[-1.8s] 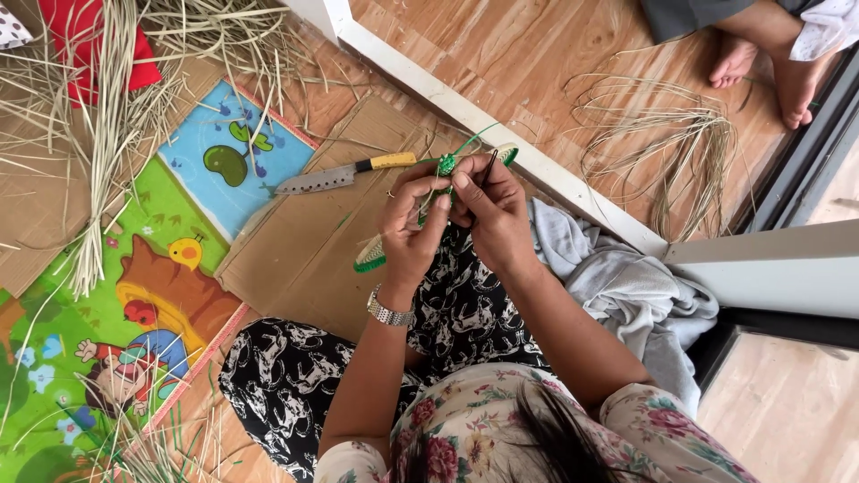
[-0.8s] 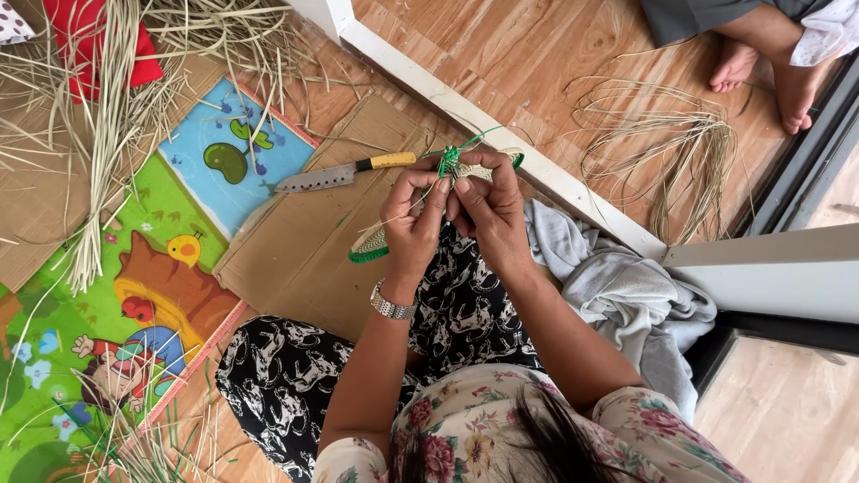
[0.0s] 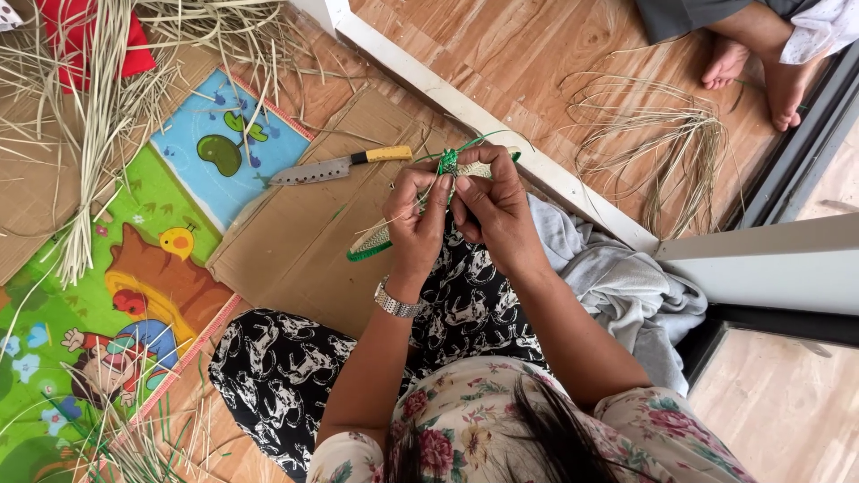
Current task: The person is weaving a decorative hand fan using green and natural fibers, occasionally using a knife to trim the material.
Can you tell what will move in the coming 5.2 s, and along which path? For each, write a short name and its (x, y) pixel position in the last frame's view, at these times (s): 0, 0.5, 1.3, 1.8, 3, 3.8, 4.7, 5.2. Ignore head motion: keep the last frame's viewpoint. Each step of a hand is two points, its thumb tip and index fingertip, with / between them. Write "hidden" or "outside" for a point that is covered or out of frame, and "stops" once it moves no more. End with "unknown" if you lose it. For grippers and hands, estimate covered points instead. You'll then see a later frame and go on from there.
green and natural woven hand fan: (432, 200) (432, 200) (443, 203) (448, 206) (452, 209) (435, 211) (430, 219) (427, 229)
black-handled metal awl: hidden hidden hidden hidden hidden (596, 131) (592, 111) (579, 139)
left hand: (449, 175)/(445, 187) (439, 169)/(441, 188) (455, 177)/(458, 192) (466, 182)/(466, 199) (463, 183)/(467, 208) (485, 162)/(489, 152) (487, 174)/(487, 172) (487, 213)/(483, 218)
right hand: (464, 176)/(462, 158) (461, 179)/(460, 160) (478, 195)/(469, 169) (485, 197)/(475, 177) (477, 198)/(471, 178) (546, 138)/(519, 147) (542, 135)/(515, 134) (522, 171)/(502, 167)

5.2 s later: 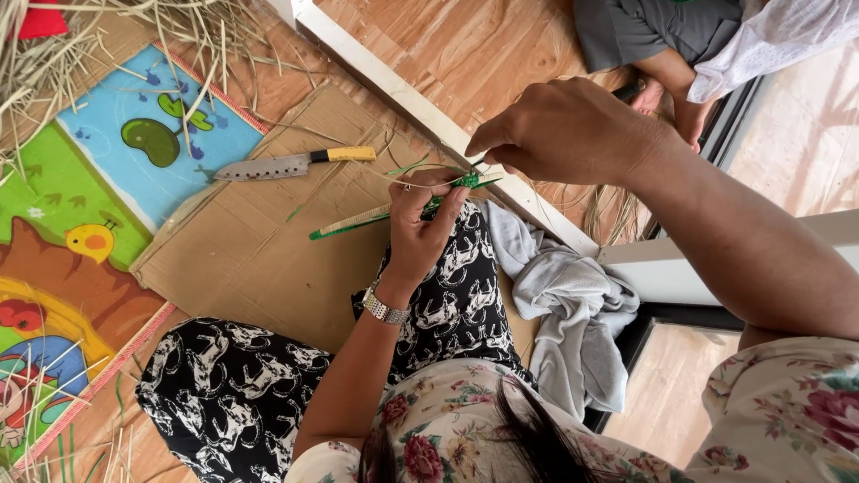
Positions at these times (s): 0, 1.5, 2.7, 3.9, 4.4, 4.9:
green and natural woven hand fan: (407, 207) (380, 209) (372, 211) (378, 215) stops
black-handled metal awl: (557, 125) (558, 126) (562, 120) (541, 90) (527, 93) (493, 87)
left hand: (468, 192)/(463, 198) (462, 170)/(457, 174) (462, 156)/(457, 167) (470, 166)/(469, 177) (451, 180)/(449, 182) (421, 198)/(426, 196)
right hand: (503, 153)/(483, 148) (512, 147)/(484, 149) (504, 132)/(503, 154) (509, 135)/(488, 145) (477, 143)/(472, 149) (452, 136)/(456, 148)

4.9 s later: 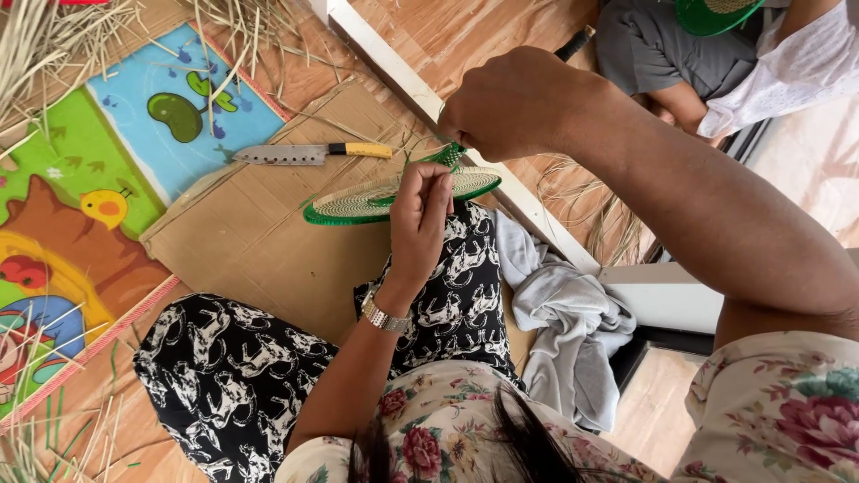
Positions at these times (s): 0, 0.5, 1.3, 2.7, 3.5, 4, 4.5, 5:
black-handled metal awl: (526, 85) (525, 91) (520, 95) (514, 89) (523, 95) (521, 123) (510, 126) (517, 139)
right hand: (483, 127)/(485, 140) (480, 129)/(486, 149) (470, 138)/(473, 149) (478, 140)/(467, 148) (498, 135)/(462, 135) (480, 163)/(481, 153) (473, 150)/(477, 135) (501, 156)/(509, 152)

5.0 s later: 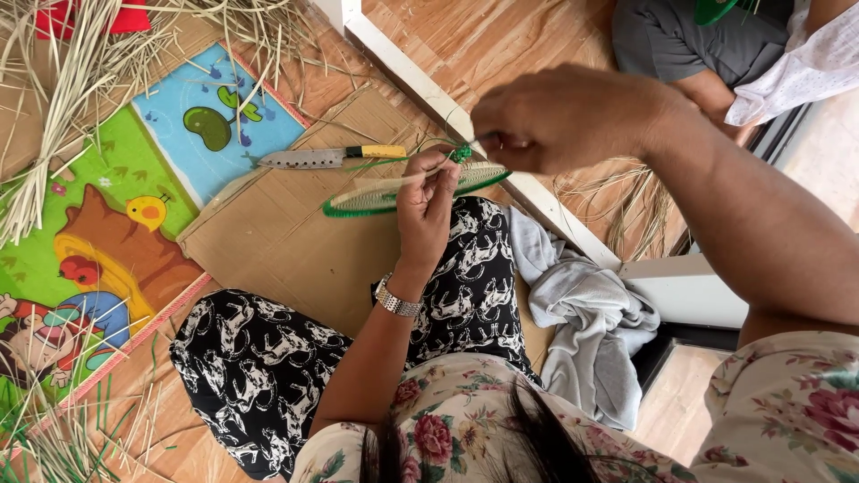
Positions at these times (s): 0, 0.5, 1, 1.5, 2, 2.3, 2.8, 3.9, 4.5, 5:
green and natural woven hand fan: (416, 189) (417, 187) (369, 204) (356, 292) (329, 286) (316, 287) (319, 270) (336, 264) (349, 262) (373, 244)
black-handled metal awl: (517, 130) (507, 118) (504, 73) (427, 195) (443, 223) (448, 223) (461, 215) (579, 216) (596, 228) (590, 225)
left hand: (460, 172)/(452, 165) (458, 183)/(460, 154) (366, 161)/(368, 143) (359, 247)/(359, 246) (382, 289)/(378, 285) (378, 306)/(373, 300) (382, 277)/(378, 278) (457, 309)/(452, 310) (472, 317)/(478, 316) (472, 316)/(483, 313)
right hand: (500, 148)/(509, 143) (501, 143)/(502, 139) (469, 113)/(470, 100) (408, 219)/(388, 220) (425, 258)/(401, 263) (429, 270)/(397, 278) (438, 251)/(401, 259) (553, 276)/(491, 283) (541, 285)/(503, 279) (552, 280)/(507, 288)

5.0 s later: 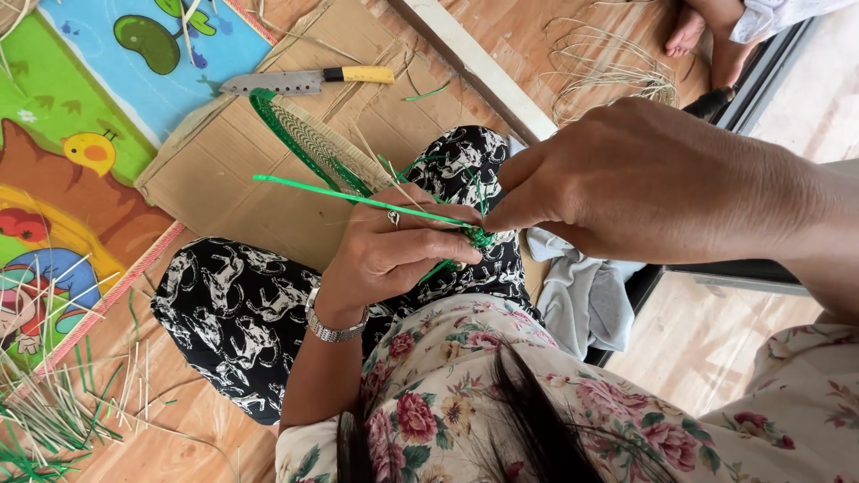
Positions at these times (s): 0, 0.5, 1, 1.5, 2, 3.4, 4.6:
green and natural woven hand fan: (349, 169) (351, 163) (336, 168) (314, 189) (291, 183) (285, 202) (275, 220)
black-handled metal awl: (611, 158) (625, 158) (598, 163) (546, 178) (477, 145) (419, 117) (375, 173)
left hand: (462, 257)/(475, 255) (456, 252)/(470, 256) (449, 254)/(462, 253) (414, 222)/(427, 226) (376, 212)/(379, 205) (352, 222)/(360, 212) (319, 234)/(320, 235)
right hand: (558, 221)/(505, 228) (581, 216)/(510, 215) (552, 222)/(488, 223) (493, 180)/(491, 198) (442, 172)/(421, 184) (379, 157)/(358, 178) (351, 204)/(340, 223)

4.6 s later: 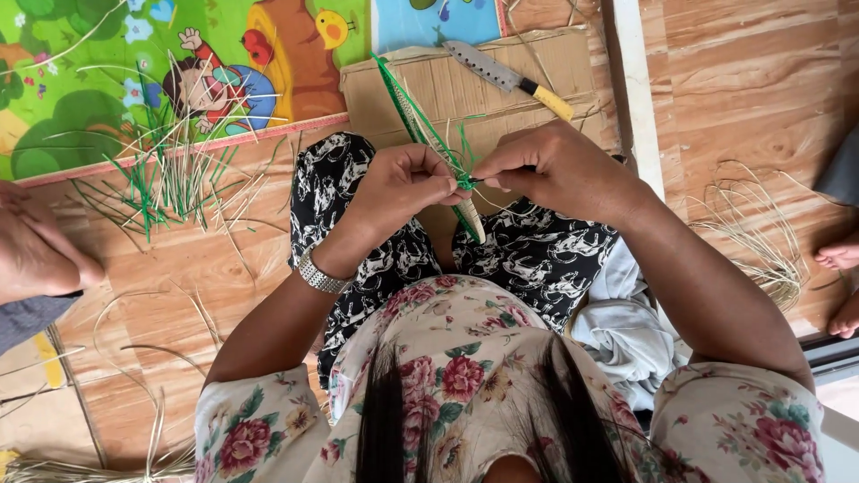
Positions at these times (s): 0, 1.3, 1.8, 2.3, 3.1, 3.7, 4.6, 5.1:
black-handled metal awl: (534, 169) (524, 168) (523, 171) (570, 172) (527, 168) (521, 174) (500, 183) (531, 171)
left hand: (451, 183)/(449, 186) (442, 186)/(440, 188) (448, 187)/(445, 187) (466, 183)/(465, 181) (449, 194)/(453, 190) (454, 196)/(447, 192) (456, 187)/(459, 171) (471, 185)/(476, 174)
right hand: (496, 179)/(478, 187) (483, 184)/(469, 182) (485, 183)/(471, 176) (515, 174)/(499, 187) (494, 186)/(479, 185) (488, 188)/(473, 191) (459, 205)/(474, 207) (484, 190)/(497, 183)

